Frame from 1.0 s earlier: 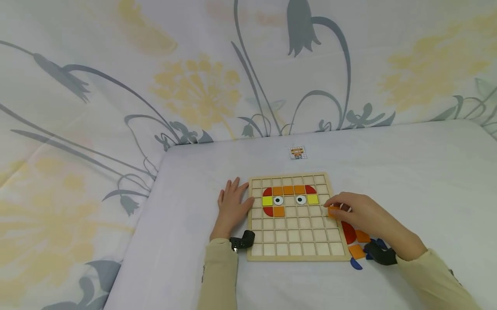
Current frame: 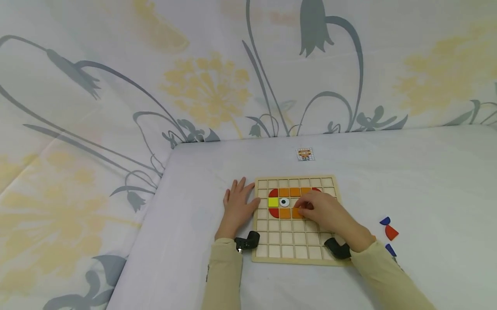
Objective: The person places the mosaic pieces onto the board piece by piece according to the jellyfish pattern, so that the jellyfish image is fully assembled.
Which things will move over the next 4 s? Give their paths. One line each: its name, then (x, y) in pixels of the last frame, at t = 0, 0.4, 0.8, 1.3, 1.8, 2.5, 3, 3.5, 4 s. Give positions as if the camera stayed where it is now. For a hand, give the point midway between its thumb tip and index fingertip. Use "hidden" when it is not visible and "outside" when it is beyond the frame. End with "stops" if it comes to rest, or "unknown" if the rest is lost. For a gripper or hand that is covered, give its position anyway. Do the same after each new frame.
orange square tile: (370, 241) (370, 241) (370, 241) (370, 241) (370, 241) (370, 240) (370, 236) (359, 226) (327, 217)
right hand: (299, 210) (298, 210) (305, 203) (332, 208) (353, 225) (367, 241) (363, 235) (352, 223) (325, 214)

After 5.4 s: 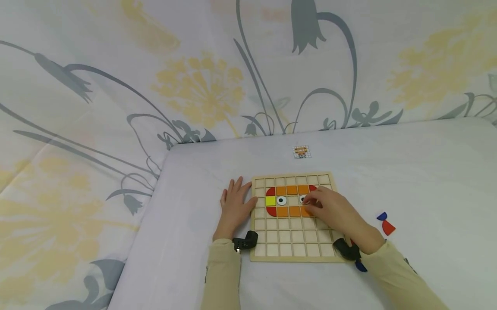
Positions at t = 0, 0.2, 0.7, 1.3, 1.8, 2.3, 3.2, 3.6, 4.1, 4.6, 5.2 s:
red quarter-circle tile: (388, 228) (388, 228) hidden hidden (387, 229) (384, 226) (332, 208) (327, 200) (318, 203) (318, 209) (319, 208)
right hand: (306, 207) (307, 204) (324, 189) (348, 209) (385, 222) (380, 230) (329, 205) (322, 201) (314, 207) (317, 207) (318, 209)

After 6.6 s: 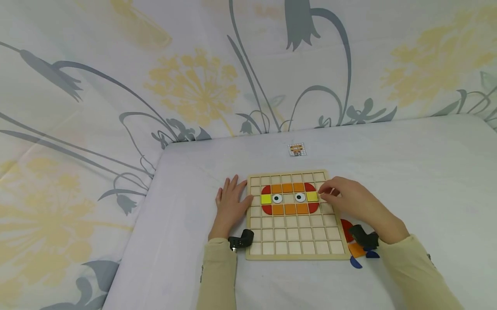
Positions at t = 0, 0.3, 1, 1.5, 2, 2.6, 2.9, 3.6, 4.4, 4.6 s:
orange square tile: (356, 250) (356, 250) (356, 250) (356, 250) (356, 250) (356, 249) (355, 249) (354, 243) stops
right hand: (322, 196) (332, 193) (347, 211) (354, 223) (365, 236) (359, 245) (358, 252) (356, 244) (354, 241) (354, 239)

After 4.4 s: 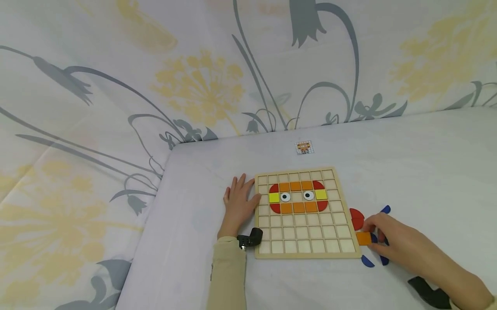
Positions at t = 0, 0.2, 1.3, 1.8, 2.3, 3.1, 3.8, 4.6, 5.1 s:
orange square tile: (364, 239) (364, 239) (314, 209) (311, 208) (302, 218) stops
red quarter-circle tile: (355, 214) (355, 214) (355, 214) (355, 214) (355, 214) (355, 214) (355, 214) (352, 193) (347, 189)
right hand: (365, 239) (365, 237) (313, 209) (309, 206) (301, 215) (304, 214) (345, 205) (349, 198) (343, 193)

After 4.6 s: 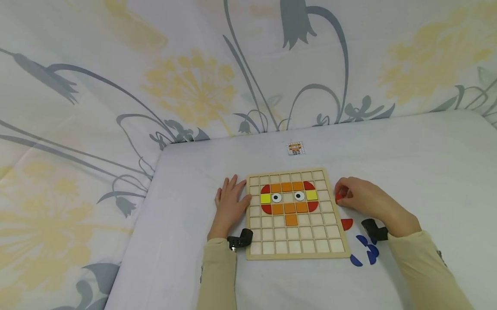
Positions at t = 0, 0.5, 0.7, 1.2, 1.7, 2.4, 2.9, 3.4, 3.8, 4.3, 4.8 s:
red quarter-circle tile: (340, 195) (335, 191) (328, 192) (314, 202) (304, 217) stops
red quarter-circle tile: (346, 224) (346, 224) (346, 224) (346, 224) (346, 224) (346, 224) (346, 224) (346, 224) (346, 224) (346, 222) (345, 206)
right hand: (338, 199) (333, 193) (326, 194) (311, 204) (302, 215) (301, 216) (306, 207) (323, 205) (339, 210) (342, 219) (342, 208)

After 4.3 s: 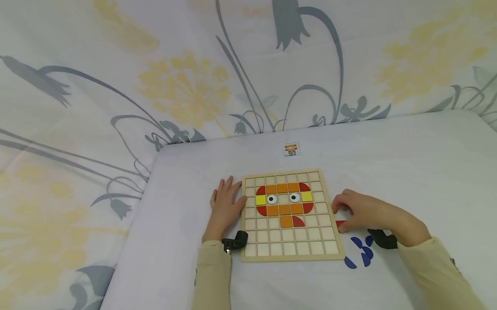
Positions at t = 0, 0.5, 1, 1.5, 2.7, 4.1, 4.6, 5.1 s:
red quarter-circle tile: (341, 224) (339, 208) (339, 209) (337, 203) (283, 208) (273, 223) stops
right hand: (337, 221) (337, 210) (337, 211) (333, 206) (281, 212) (274, 220) (279, 210) (301, 197)

